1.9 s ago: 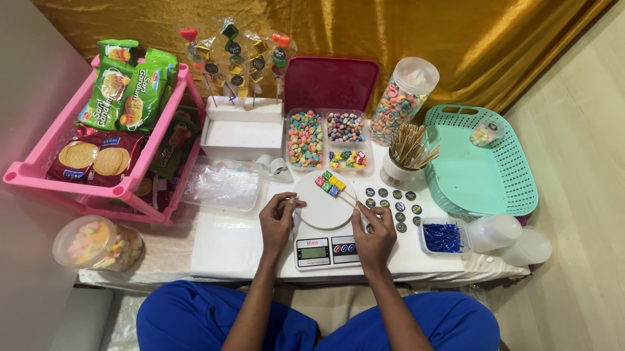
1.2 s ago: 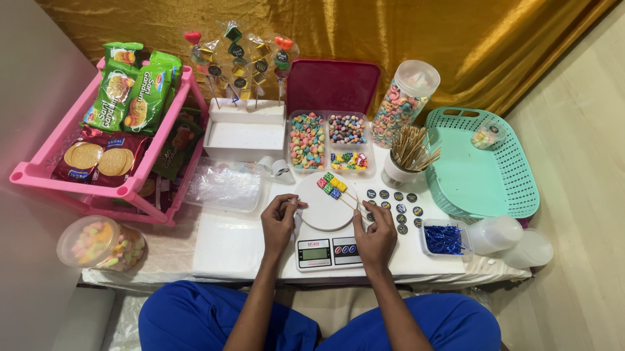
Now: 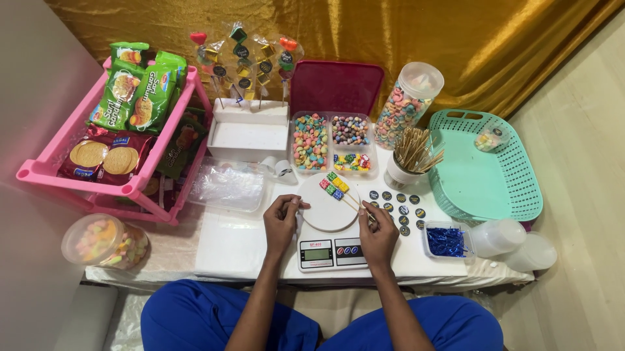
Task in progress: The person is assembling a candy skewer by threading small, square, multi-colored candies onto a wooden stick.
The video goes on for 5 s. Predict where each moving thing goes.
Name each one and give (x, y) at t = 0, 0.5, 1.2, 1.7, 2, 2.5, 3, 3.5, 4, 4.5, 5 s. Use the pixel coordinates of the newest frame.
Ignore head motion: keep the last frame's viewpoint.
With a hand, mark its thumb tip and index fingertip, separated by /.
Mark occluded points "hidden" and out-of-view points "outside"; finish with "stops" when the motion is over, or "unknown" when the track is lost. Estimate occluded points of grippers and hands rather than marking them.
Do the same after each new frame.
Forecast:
wooden skewer stick: hidden hidden (426, 165) (447, 159) (463, 163) (404, 189) (379, 188) (384, 188) (387, 186) stops
left hand: (296, 199)/(302, 200) (296, 199)/(301, 200) (295, 199)/(302, 200) (297, 201)/(302, 200) (296, 201)/(301, 199) (294, 198)/(301, 200) (294, 199)/(301, 200) (294, 199)/(300, 199) (318, 187)/(321, 191) (357, 160)/(366, 157) (364, 161)/(364, 157)
right hand: (363, 212)/(363, 203) (379, 209)/(375, 204) (444, 160)/(448, 154) (468, 153)/(472, 153) (493, 162)/(498, 162) (418, 212)/(423, 200) (391, 213)/(392, 208) (392, 214)/(394, 209) (395, 214)/(397, 210) stops

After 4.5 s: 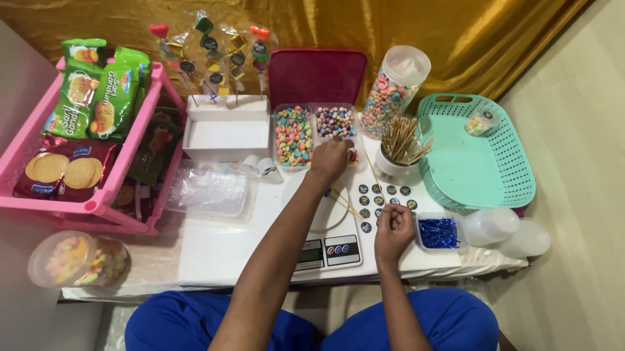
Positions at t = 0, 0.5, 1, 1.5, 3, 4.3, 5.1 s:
wooden skewer stick: (376, 179) (377, 182) (369, 184) (359, 186) (315, 220) stops
left hand: (343, 153)/(352, 150) (349, 155)/(349, 151) (289, 215)/(282, 208) (278, 216)/(277, 209) (279, 215)/(279, 203) (281, 217)/(280, 204) (290, 223)/(286, 206)
right hand: (388, 210)/(388, 205) (387, 210)/(387, 205) (384, 209)/(383, 204) (378, 209)/(376, 203) (347, 231)/(342, 229) (349, 230)/(344, 228) (344, 231)/(339, 228)

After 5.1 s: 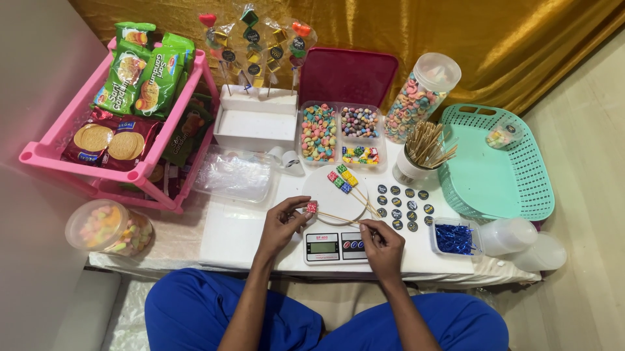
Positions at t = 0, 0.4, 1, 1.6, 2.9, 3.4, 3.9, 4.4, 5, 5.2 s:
wooden skewer stick: (335, 217) (333, 217) (332, 219) (331, 218) (345, 207) (347, 206) (350, 206) (357, 210) (351, 207) (350, 206)
red square candy: (311, 208) (314, 209) (316, 212) (316, 213) (332, 200) (335, 199) stops
yellow square candy: hidden hidden hidden hidden hidden hidden hidden hidden (357, 149) (326, 167)
left hand: (312, 215)/(308, 197) (313, 218)/(311, 200) (315, 222)/(313, 203) (315, 223)/(313, 204) (298, 204)/(302, 201) (310, 188)/(308, 203) (359, 157)/(361, 155) (368, 156)/(359, 145) (360, 154)/(355, 153) (331, 170)/(323, 172)
right hand: (364, 226)/(359, 223) (362, 225)/(356, 223) (360, 224)/(355, 221) (360, 224)/(355, 221) (374, 220)/(370, 215) stops

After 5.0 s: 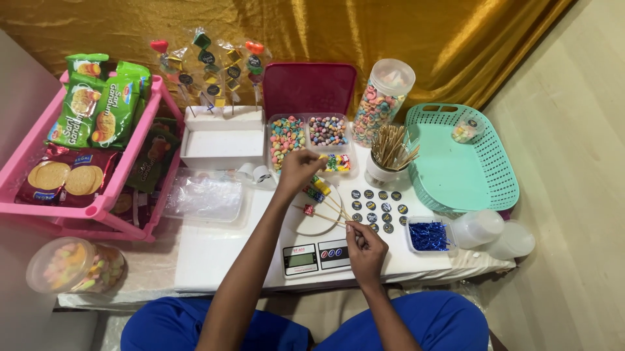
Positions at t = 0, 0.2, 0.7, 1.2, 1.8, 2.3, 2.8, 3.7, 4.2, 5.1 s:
wooden skewer stick: (321, 216) (321, 216) (313, 219) (311, 221) (307, 224) stops
red square candy: (309, 210) (307, 209) (300, 215) (298, 216) (294, 218) (294, 219) (296, 216) (294, 218) stops
yellow square candy: (323, 159) (294, 180) (274, 208) (272, 211) (272, 213) (276, 214) (283, 215) stops
left hand: (327, 164)/(322, 162) (298, 182)/(292, 185) (275, 212)/(273, 207) (277, 214)/(271, 212) (273, 212)/(269, 216) (281, 217)/(274, 217) (280, 218)/(279, 214) (283, 219)/(281, 210) (283, 218)/(280, 211) (290, 220)/(279, 210)
right hand: (349, 226)/(345, 222) (349, 226)/(345, 221) (342, 229)/(338, 225) (340, 230)/(337, 227) (337, 232)/(334, 227) (337, 231)/(334, 227) (338, 231)/(335, 225) (337, 230)/(333, 225) (335, 232)/(331, 226) (332, 235)/(329, 227)

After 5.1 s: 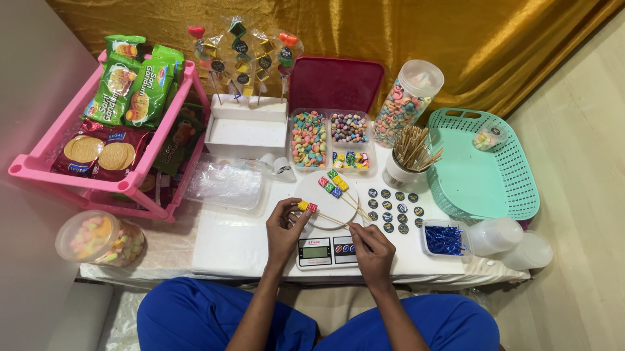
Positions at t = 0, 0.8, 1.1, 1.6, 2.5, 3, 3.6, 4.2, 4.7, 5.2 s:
wooden skewer stick: (328, 217) (328, 218) (327, 219) (325, 219) (335, 213) (339, 213) (342, 215) (341, 211) (339, 213) (335, 216)
red square candy: (312, 208) (311, 209) (310, 211) (308, 213) (320, 204) (325, 206) (326, 204) (327, 203) (324, 205) (320, 208)
yellow square candy: (303, 205) (301, 205) (301, 207) (299, 209) (312, 200) (317, 202) (318, 200) (319, 198) (316, 200) (311, 205)
red square candy: hidden hidden hidden hidden hidden hidden hidden (331, 136) (299, 195) (300, 200)
left hand: (311, 210)/(301, 200) (309, 211)/(300, 201) (308, 211)/(298, 202) (306, 211)/(287, 196) (291, 195)/(293, 195) (339, 157)/(340, 155) (359, 154)/(362, 153) (338, 145)/(333, 139) (300, 194)/(294, 191) (296, 197)/(292, 204)
right hand: (352, 229)/(350, 221) (351, 230)/(349, 222) (351, 230)/(349, 222) (351, 231)/(347, 223) (361, 228)/(361, 218) (363, 229)/(363, 219) (364, 229)/(364, 218) (364, 228)/(365, 217) (364, 226)/(363, 219) (360, 227)/(359, 220)

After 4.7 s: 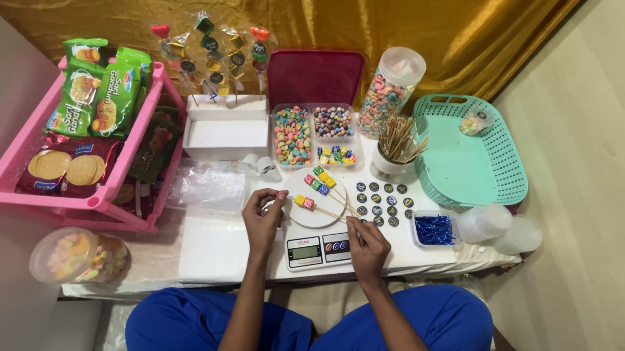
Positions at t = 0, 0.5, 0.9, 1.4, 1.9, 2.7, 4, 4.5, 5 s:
red square candy: (309, 204) (304, 207) (302, 208) (303, 210) (303, 208) (301, 209) (310, 212) stops
yellow square candy: (300, 200) (295, 205) (294, 206) (293, 207) (294, 205) (292, 208) (300, 207) (298, 211) (301, 213)
red square candy: (282, 195) (283, 200) (283, 201) (284, 204) (282, 202) (284, 205) (289, 205) (287, 211) (291, 210)
left hand: (283, 195)/(277, 192) (279, 197)/(276, 204) (277, 196)/(277, 196) (278, 198)/(280, 199) (275, 198)/(279, 200) (280, 200)/(281, 201) (297, 211)/(294, 200) (300, 214)/(296, 207) (304, 217)/(300, 206)
right hand: (350, 223)/(348, 216) (346, 224)/(344, 217) (345, 225)/(343, 218) (345, 225)/(344, 217) (347, 224)/(344, 218) (344, 225)/(342, 218) (345, 224)/(343, 218) (343, 223)/(340, 218) (331, 228)/(333, 222)

